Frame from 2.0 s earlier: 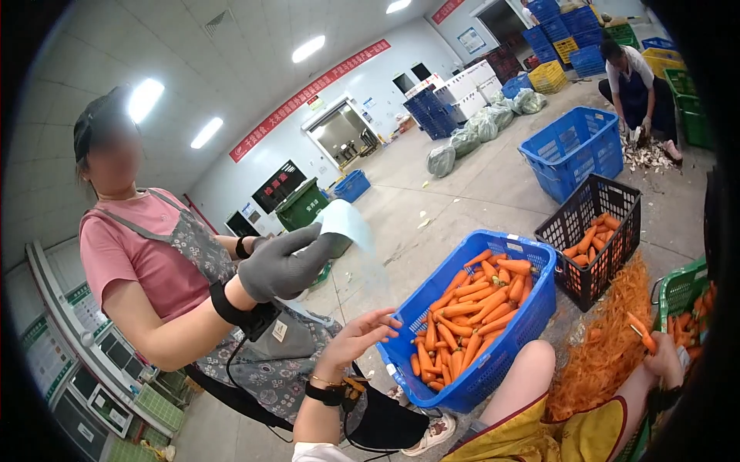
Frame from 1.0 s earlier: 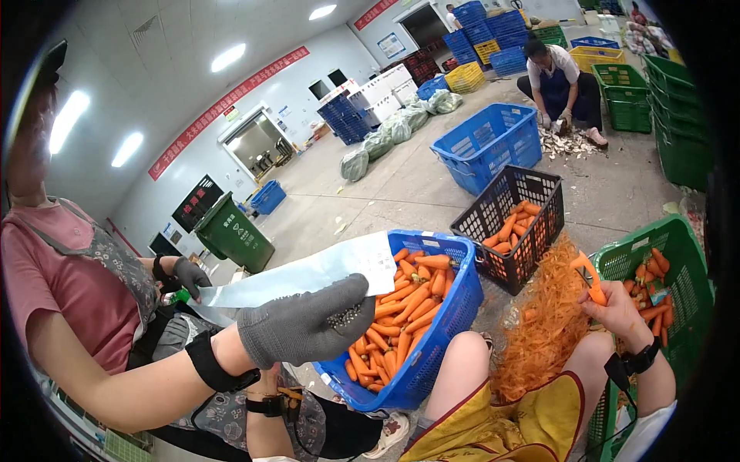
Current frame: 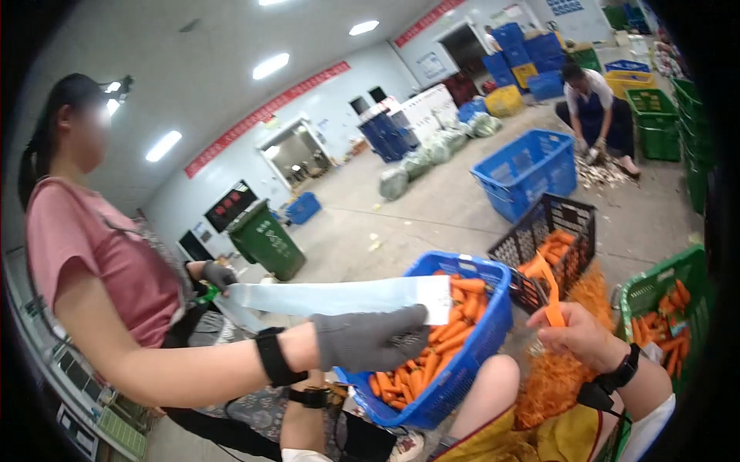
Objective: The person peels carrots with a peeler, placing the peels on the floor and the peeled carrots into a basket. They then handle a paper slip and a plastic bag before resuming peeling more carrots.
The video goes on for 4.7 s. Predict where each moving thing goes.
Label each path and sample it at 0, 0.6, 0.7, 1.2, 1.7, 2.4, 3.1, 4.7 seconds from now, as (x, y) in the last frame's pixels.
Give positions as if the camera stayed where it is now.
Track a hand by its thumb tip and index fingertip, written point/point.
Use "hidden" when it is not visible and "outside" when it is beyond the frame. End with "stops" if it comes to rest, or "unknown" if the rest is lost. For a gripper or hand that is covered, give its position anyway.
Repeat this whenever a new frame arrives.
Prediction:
orange peeler: (548, 291) (552, 333) (558, 333) (567, 337) (577, 342) (684, 305) (669, 300) (691, 313)
left hand: (404, 343)/(398, 341) (373, 349)/(385, 345) (377, 349)/(389, 344) (391, 344)/(401, 339) (409, 338)/(418, 332) (591, 297)/(596, 297) (566, 319)/(569, 326) (602, 308)/(607, 314)
right hand: (539, 337)/(532, 329) (554, 361)/(553, 360) (558, 361)/(557, 361) (567, 364)/(567, 365) (576, 370)/(576, 370) (674, 321)/(672, 326) (658, 307)/(663, 310) (665, 306)/(673, 287)

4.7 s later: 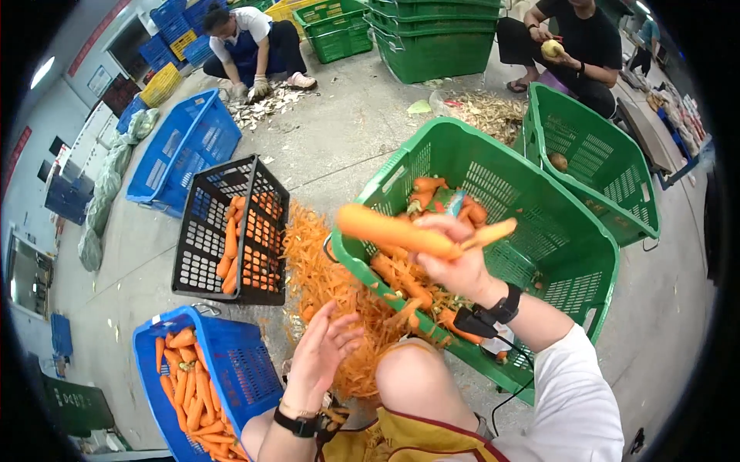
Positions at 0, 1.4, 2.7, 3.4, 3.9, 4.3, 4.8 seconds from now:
orange peeler: (488, 234) (287, 357) (299, 419) (317, 407) (264, 316) (283, 372) (276, 345)
carrot: (395, 232) (286, 382) (281, 382) (294, 373) (289, 385) stops
left hand: (314, 316)/(332, 302) (250, 342)/(282, 336) (246, 342)/(279, 338) (255, 335)/(283, 333) (245, 339)/(283, 338) (251, 341)/(278, 339) (249, 338)/(276, 336)
right hand: (423, 250)/(423, 219) (318, 363)/(327, 356) (329, 404)/(339, 393) (316, 380)/(320, 372) (309, 353)/(320, 344) (318, 387)/(334, 375) (315, 361)/(326, 353)

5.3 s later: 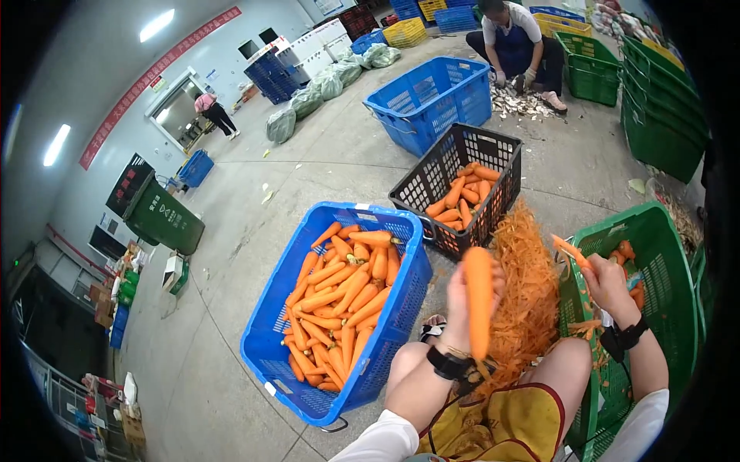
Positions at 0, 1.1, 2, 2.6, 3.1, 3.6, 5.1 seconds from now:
orange peeler: (571, 252) (669, 294) (632, 253) (682, 262) (606, 251) (558, 248) (547, 248)
carrot: (626, 248) (626, 248) (637, 254) (647, 259) (567, 299) (516, 302) (511, 313)
left hand: (460, 261)/(481, 259) (432, 247)/(442, 238) (455, 261)/(470, 255) (499, 270)/(510, 265) (551, 289)/(552, 267) (504, 268)/(516, 263) (500, 265)/(527, 273)
right hand: (584, 271)/(589, 267) (654, 304)/(653, 305) (621, 257)/(632, 257) (669, 264)/(662, 264) (590, 275)/(590, 286) (562, 279)/(563, 283) (553, 290)/(564, 291)

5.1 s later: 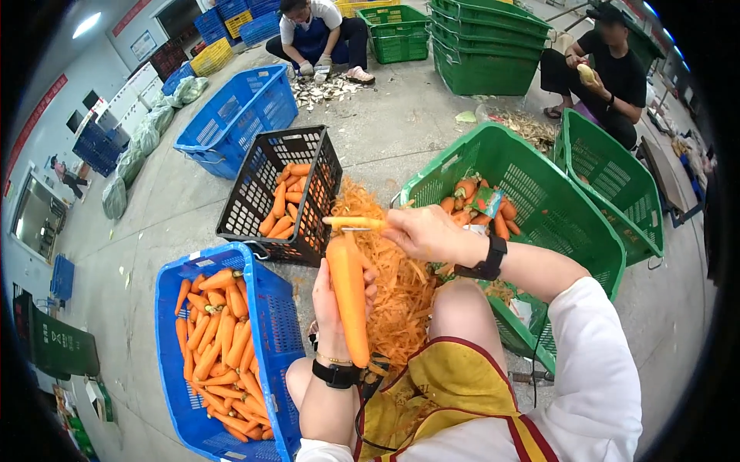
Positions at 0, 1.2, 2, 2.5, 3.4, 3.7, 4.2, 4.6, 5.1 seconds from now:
orange peeler: (356, 222) (361, 239) (369, 326) (365, 222) (370, 265) (372, 309) (368, 217) (377, 227) (368, 233)
carrot: (349, 299) (351, 307) (346, 302) (358, 309) (363, 303) (358, 300) (362, 307) (355, 305) (349, 253)
right hand: (383, 258)/(397, 252) (390, 271)/(404, 266) (398, 300)/(411, 290) (392, 257)/(407, 252) (398, 276)/(410, 268) (396, 291)/(411, 281) (394, 242)/(406, 237) (397, 246)/(409, 244) (369, 279)/(370, 287)

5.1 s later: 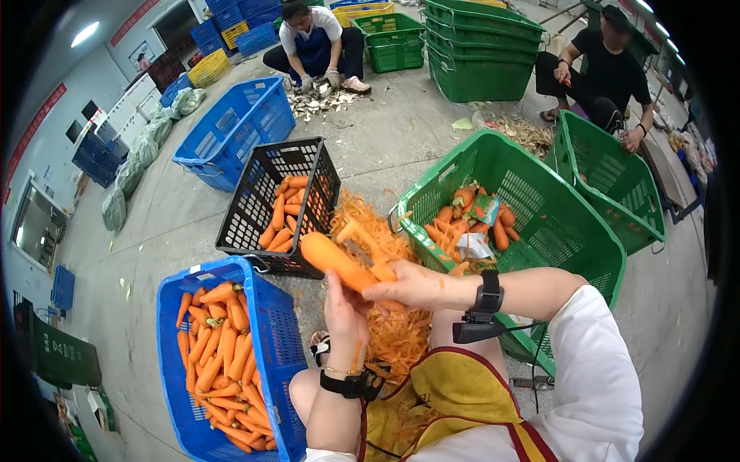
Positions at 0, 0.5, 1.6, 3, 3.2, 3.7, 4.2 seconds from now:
orange peeler: (365, 247) (233, 274) (514, 232) (379, 226) (362, 253) (364, 295) (363, 225)
carrot: (347, 269) (230, 294) hidden hidden hidden hidden hidden
carrot: (499, 234) (499, 234) (499, 234) (381, 303) (361, 309) stops
left hand: (325, 274)/(348, 265) (418, 313)/(411, 303) (375, 310)/(372, 290) (378, 278)/(388, 260) (332, 272)/(366, 270) (325, 275)/(357, 267) (329, 272)/(364, 266)
right hand: (367, 293)/(369, 300) (245, 302)/(269, 307) (512, 248)/(513, 251) (403, 259)/(402, 242) (393, 268)/(393, 259) (394, 278)/(399, 268) (394, 241)/(407, 235)

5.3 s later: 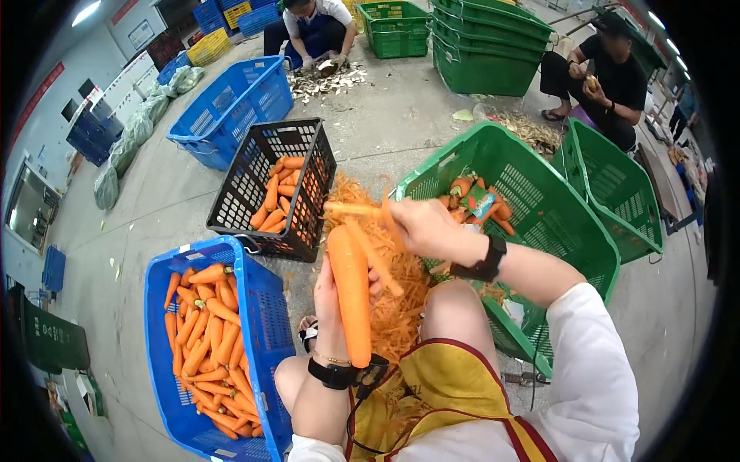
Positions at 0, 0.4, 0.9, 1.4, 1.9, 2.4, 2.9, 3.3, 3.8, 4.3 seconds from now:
orange peeler: (356, 210) (358, 252) (353, 285) (350, 231) (352, 310) (355, 219) (354, 314) (396, 200) (467, 214) (433, 220)
carrot: (351, 295) (346, 296) (343, 294) (343, 301) (341, 300) (346, 303) (340, 304) (226, 317) hidden hidden
left hand: (315, 253)/(354, 247) (312, 253)/(351, 253) (310, 253)/(349, 246) (308, 252)/(354, 254) (314, 253)/(351, 254) (308, 254)/(346, 248) (319, 254)/(353, 254) (207, 295)/(214, 268) (285, 268)/(303, 257) (313, 256)/(328, 246)
right hand: (390, 281)/(396, 274) (382, 279)/(393, 270) (383, 276)/(398, 269) (380, 269)/(393, 262) (380, 282)/(391, 274) (379, 259)/(393, 255) (379, 286)/(392, 277) (422, 213)/(429, 211) (475, 227)/(479, 229) (443, 231)/(447, 225)

